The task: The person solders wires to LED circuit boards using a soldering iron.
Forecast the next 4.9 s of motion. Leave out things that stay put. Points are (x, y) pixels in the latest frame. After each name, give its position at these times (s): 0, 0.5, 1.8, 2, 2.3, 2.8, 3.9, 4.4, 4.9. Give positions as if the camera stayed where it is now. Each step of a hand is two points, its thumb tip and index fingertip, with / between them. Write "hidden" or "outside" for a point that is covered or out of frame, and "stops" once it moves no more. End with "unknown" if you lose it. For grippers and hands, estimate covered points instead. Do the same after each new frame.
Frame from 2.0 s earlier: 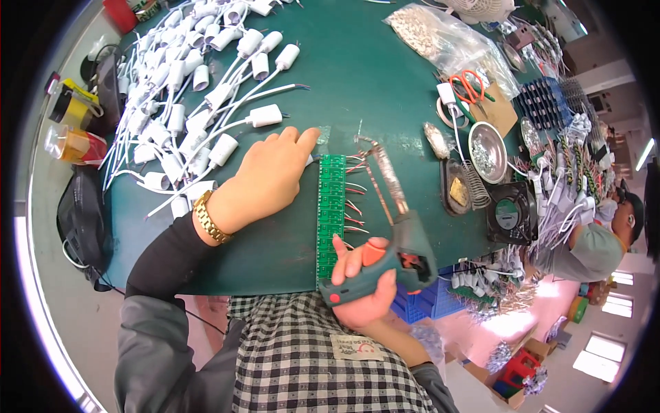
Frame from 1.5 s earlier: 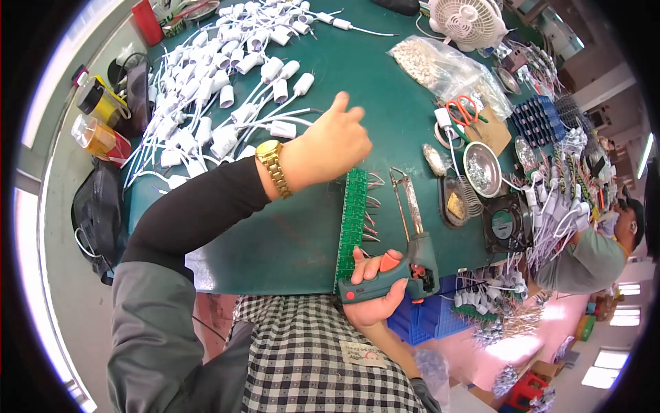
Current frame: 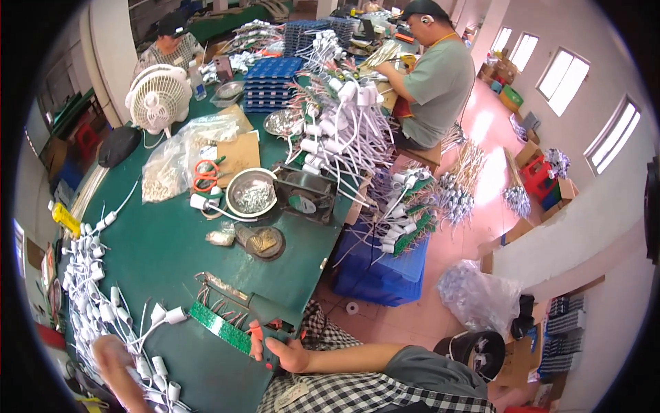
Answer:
dark green soldering gun with orange trigger: (266, 316) (277, 299) (316, 315) (301, 316) (280, 316) (280, 305) (272, 293) (274, 315) (277, 313)
left hand: (110, 344)/(110, 339) (202, 325)/(198, 322) (204, 328)/(199, 329) (205, 327)/(199, 329) (204, 327)/(199, 329) (205, 326)/(199, 329) (198, 326)/(197, 325) stops
right hand: (267, 341)/(250, 324) (283, 331)/(264, 315) (320, 348)/(317, 331) (307, 350)/(306, 330) (286, 352)/(287, 331) (283, 343)/(284, 318) (275, 329)/(277, 307) (280, 353)/(278, 330) (285, 349)/(282, 342)

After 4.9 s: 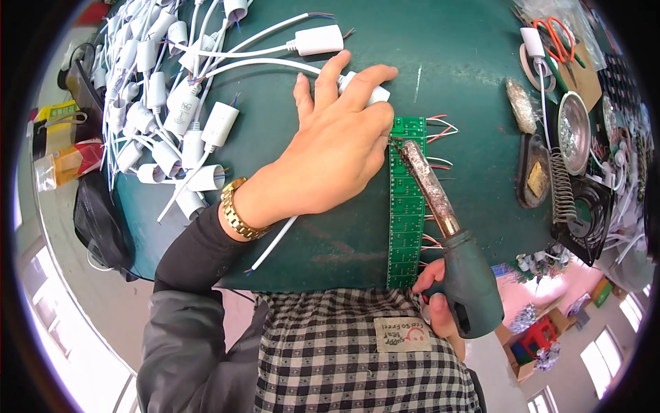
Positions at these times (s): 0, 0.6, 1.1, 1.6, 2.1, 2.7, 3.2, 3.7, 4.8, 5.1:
dark green soldering gun with orange trigger: (462, 253) (494, 265) (501, 264) (509, 271) (496, 257) (487, 255) (449, 231) (448, 228) (498, 273) (462, 274)
white lamp socket with cable: hidden hidden hidden hidden (345, 140) (349, 110) stops
white lamp socket with cable: (319, 40) (319, 40) (319, 40) (319, 40) (319, 40) hidden hidden hidden (357, 165) (357, 165)
right hand: (420, 286)/(426, 277) (441, 304)/(458, 265) (458, 305)/(474, 257) (468, 305)/(483, 260) (456, 299)/(460, 245) (450, 289)/(452, 244) (421, 256)/(428, 219) (417, 255)/(422, 217) (455, 318)/(456, 260) (422, 316)/(429, 269)

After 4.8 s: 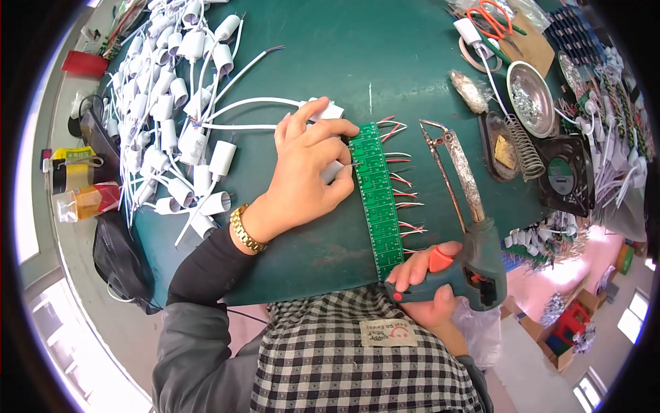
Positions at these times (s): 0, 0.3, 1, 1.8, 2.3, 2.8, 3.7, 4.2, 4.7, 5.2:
dark green soldering gun with orange trigger: (482, 242) (451, 254) (438, 262) (437, 260) (452, 262) (471, 254) (437, 254) (464, 262) (439, 255) (459, 260)
right hand: (448, 292)/(440, 240) (421, 301)/(421, 258) (413, 299)/(419, 267) (408, 299)/(420, 272) (415, 302)/(427, 260) (435, 298)/(446, 253) (408, 302)/(414, 257) (423, 303)/(429, 263) (411, 298)/(413, 278) (418, 305)/(431, 261)

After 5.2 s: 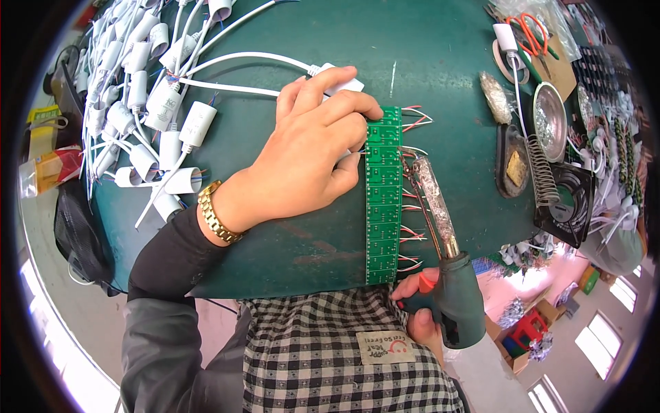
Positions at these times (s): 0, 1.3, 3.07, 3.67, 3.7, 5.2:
dark green soldering gun with orange trigger: (456, 274) (470, 267) (450, 269) (492, 258) (491, 257) (476, 252)
white lamp socket with cable: (342, 158) hidden (349, 149) (347, 146) (346, 147) (379, 117)
left hand: (341, 152)/(347, 148) (346, 148)/(354, 143) (351, 143)/(352, 141) (350, 144)/(352, 142) (349, 144)/(351, 142) outside
right hand: (409, 316)/(425, 269) (435, 307)/(443, 259) (414, 306)/(416, 274) (460, 302)/(459, 255) (460, 300)/(459, 254) (447, 291)/(446, 248)

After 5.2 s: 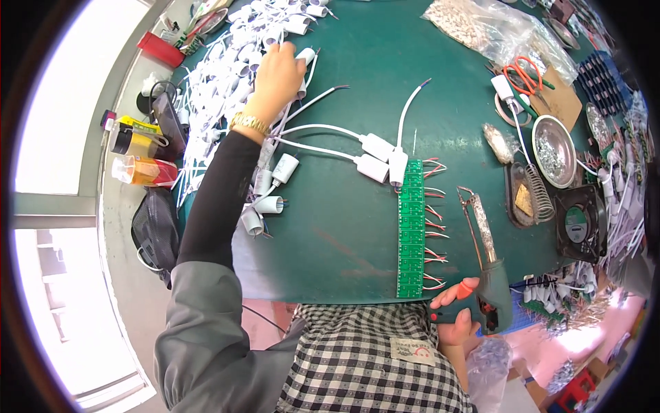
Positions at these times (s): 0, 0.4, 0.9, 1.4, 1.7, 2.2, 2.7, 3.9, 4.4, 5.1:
dark green soldering gun with orange trigger: (493, 277) (492, 280) (490, 279) (488, 285) (487, 290) (459, 294) (458, 294) (473, 300) (473, 303) (460, 298)
white lamp socket with cable: hidden (300, 35) (331, 96) (382, 213) (373, 209) (382, 208) hidden (388, 211) (388, 207) hidden
left hand: (302, 59)/(291, 47) (302, 42)/(310, 31) (336, 116)/(338, 78) (383, 222)/(394, 206) (383, 213)/(388, 206) (386, 207)/(392, 201) (392, 208)/(397, 202) (394, 205)/(397, 199) (393, 204)/(395, 198) (390, 210)/(393, 207)
right hand: (465, 311)/(468, 277) (463, 315)/(467, 279) (462, 312)/(467, 278) (455, 318)/(463, 283) (454, 319)/(461, 286) (427, 328)/(437, 294) (423, 327)/(434, 303) (432, 336)/(438, 307) (434, 332)/(438, 308) (431, 318)/(431, 307)

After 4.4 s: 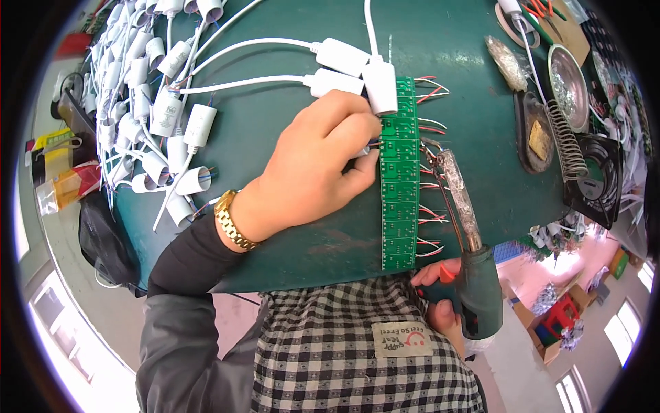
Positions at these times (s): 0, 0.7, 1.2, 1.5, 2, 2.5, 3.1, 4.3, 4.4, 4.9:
dark green soldering gun with orange trigger: (478, 266) (464, 265) (461, 265) (463, 268) (476, 265) (476, 262) (477, 255) (462, 256) (464, 256) (447, 266)
white lamp socket with cable: (359, 154) hidden hidden hidden hidden hidden (344, 134) stops
white lamp socket with cable: hidden hidden hidden hidden hidden hidden (210, 10) (343, 170) stops
left hand: (365, 147)/(369, 141) (361, 155)/(366, 154) (361, 151)/(367, 150) (363, 152)/(366, 149) (365, 149)/(366, 147) (366, 148)/(363, 143) (196, 10)/outside (356, 163)/(358, 160) stops
right hand: (434, 305)/(435, 273) (434, 301)/(427, 272) (427, 304)/(433, 275) (422, 307)/(434, 278) (429, 303)/(426, 271) (441, 302)/(448, 255) (439, 298)/(445, 249) (429, 300)/(432, 248) (430, 300)/(434, 248) (421, 303)/(419, 265)

